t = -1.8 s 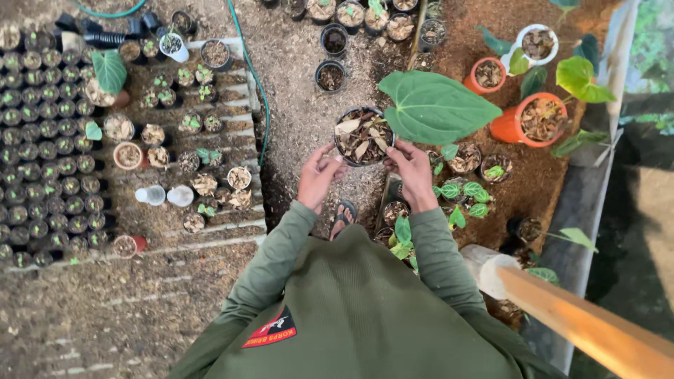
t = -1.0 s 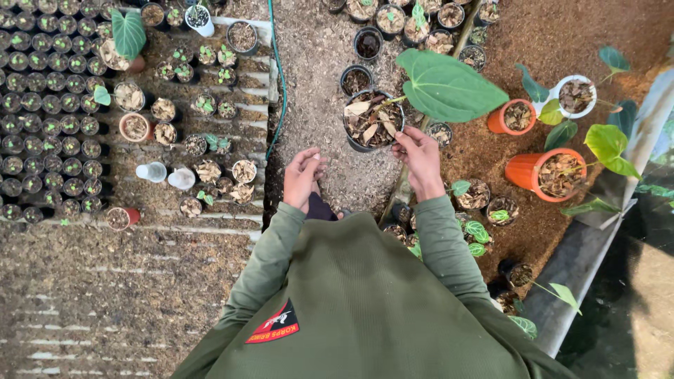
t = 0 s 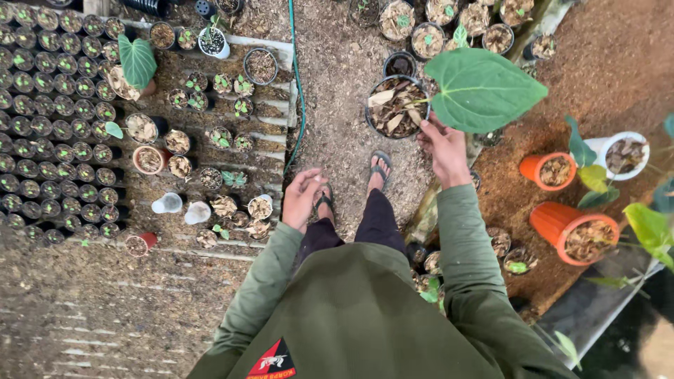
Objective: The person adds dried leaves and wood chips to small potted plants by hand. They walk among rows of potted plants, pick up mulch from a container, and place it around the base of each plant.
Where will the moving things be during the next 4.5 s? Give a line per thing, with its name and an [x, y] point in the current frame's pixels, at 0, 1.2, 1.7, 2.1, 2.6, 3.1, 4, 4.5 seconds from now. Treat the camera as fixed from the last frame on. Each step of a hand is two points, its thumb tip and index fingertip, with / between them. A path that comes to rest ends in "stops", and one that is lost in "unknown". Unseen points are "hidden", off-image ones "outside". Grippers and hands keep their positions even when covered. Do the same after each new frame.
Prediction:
small black pot with a large-leafed plant: [398, 107] [356, 86] [350, 93] [346, 96] [346, 95] [346, 97] [350, 110] [350, 109]
left hand: [317, 181]/[319, 173] [343, 113]/[343, 110] [343, 112]/[342, 113] [335, 117]/[337, 116] [338, 108]/[333, 101] [338, 109]/[335, 105] [343, 120]/[340, 117] [343, 121]/[341, 118]
right hand: [425, 125]/[427, 113] [370, 81]/[369, 75] [360, 83]/[358, 77] [353, 82]/[350, 79] [360, 80]/[357, 75] [387, 104]/[388, 98] [381, 119]/[384, 109] [390, 109]/[390, 101]

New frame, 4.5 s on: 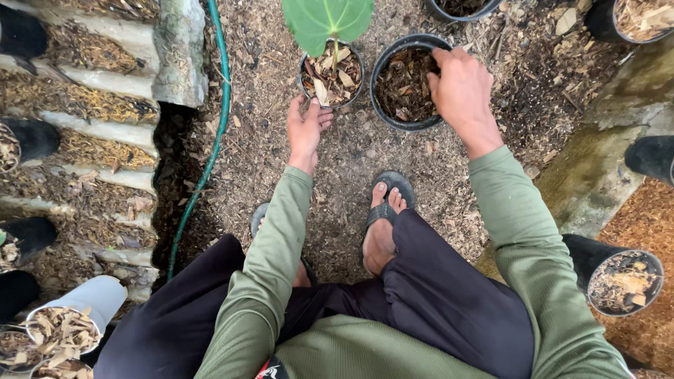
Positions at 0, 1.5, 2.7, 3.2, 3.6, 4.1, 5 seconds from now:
right hand: [434, 75]/[437, 53] [399, 69]/[402, 59] [353, 76]/[346, 74] [397, 93]/[401, 76] [391, 94]/[390, 82] [411, 81]/[411, 72] [354, 75]/[353, 73]

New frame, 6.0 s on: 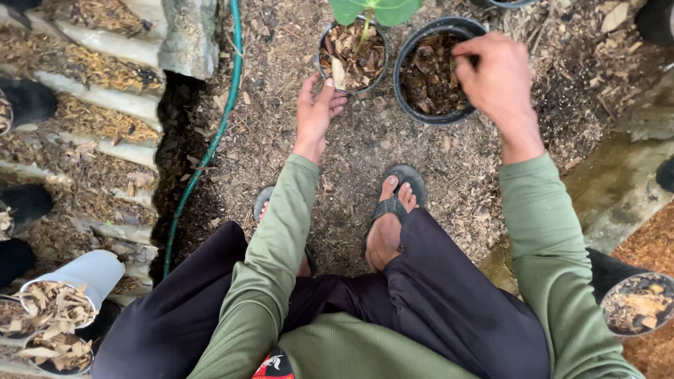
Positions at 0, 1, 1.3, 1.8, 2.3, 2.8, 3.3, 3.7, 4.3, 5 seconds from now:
right hand: [467, 55]/[456, 47] [415, 70]/[420, 58] [427, 61]/[433, 48] [373, 63]/[373, 53] [372, 66]/[372, 67] [365, 80]/[358, 73] [368, 86]/[362, 73] [434, 42]/[432, 33] [407, 87]/[409, 57] [416, 68]/[418, 57]

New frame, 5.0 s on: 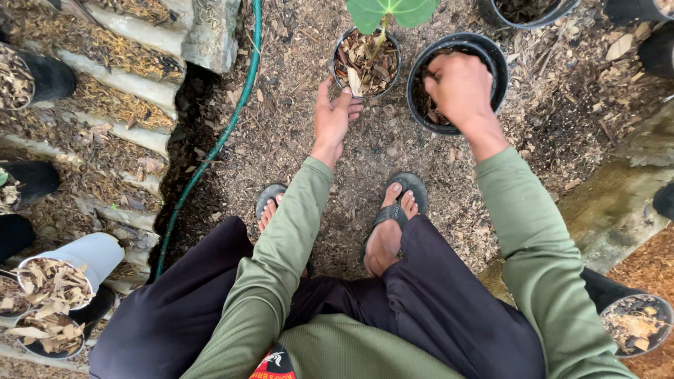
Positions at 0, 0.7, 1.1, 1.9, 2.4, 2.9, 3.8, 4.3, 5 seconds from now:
small black pot with a large-leafed plant: [365, 62] [365, 62] [365, 63] [366, 63] [366, 63] [345, 58] [273, 88] [271, 91] [297, 74]
left hand: [346, 91]/[333, 75] [347, 90]/[334, 75] [347, 90]/[334, 76] [347, 90]/[334, 76] [346, 91]/[334, 75] [324, 89]/[315, 73] [262, 128]/[248, 110] [260, 131]/[245, 114] [282, 112]/[272, 94]
right hand: [428, 79]/[431, 69] [386, 77]/[389, 68] [392, 61]/[390, 60] [402, 76]/[383, 74] [402, 72]/[392, 73] [383, 69]/[376, 68] [292, 91]/[291, 89] [287, 95]/[297, 84] [319, 72]/[314, 66]

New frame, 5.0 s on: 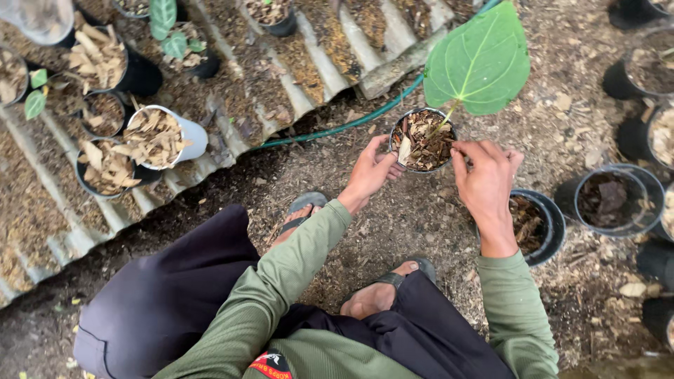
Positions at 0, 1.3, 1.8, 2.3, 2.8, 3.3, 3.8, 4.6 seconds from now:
small black pot with a large-leafed plant: [423, 140] [463, 155] [469, 161] [464, 162] [461, 158] [457, 162] [459, 161] [453, 151]
left hand: [394, 154]/[393, 138] [435, 164]/[433, 146] [441, 168]/[437, 149] [437, 167]/[435, 148] [433, 155]/[436, 140] [423, 153]/[426, 140] [431, 169]/[427, 150] [426, 148]/[429, 137]
right hand: [454, 152]/[455, 147] [521, 219]/[530, 212] [524, 230]/[533, 222] [483, 229]/[494, 214] [515, 227]/[523, 222] [529, 224]/[537, 219] [496, 192]/[504, 184] [474, 156]/[480, 158]

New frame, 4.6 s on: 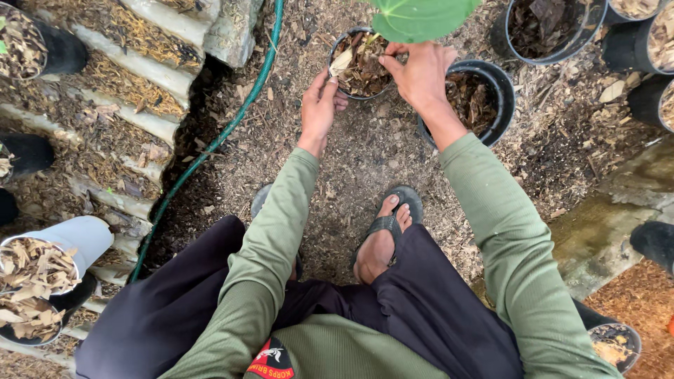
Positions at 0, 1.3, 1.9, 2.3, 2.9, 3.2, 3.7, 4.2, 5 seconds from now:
small black pot with a large-leafed plant: [362, 64] [364, 64] [367, 65] [366, 66] [367, 64] [366, 65] [367, 64] [364, 70] [369, 41]
left hand: [333, 80]/[331, 64] [336, 79]/[332, 64] [338, 82]/[332, 65] [338, 81]/[332, 64] [338, 80]/[332, 64] [337, 81]/[332, 65] [338, 80]/[332, 65] [332, 79]/[331, 61] [330, 68]/[323, 51]
right hand: [382, 60]/[390, 58] [388, 71]/[379, 70] [392, 78]/[393, 70] [388, 57]/[388, 50] [402, 60]/[393, 56] [393, 70]/[381, 65] [402, 62]/[389, 60] [402, 48]/[396, 34] [403, 38]/[419, 14]

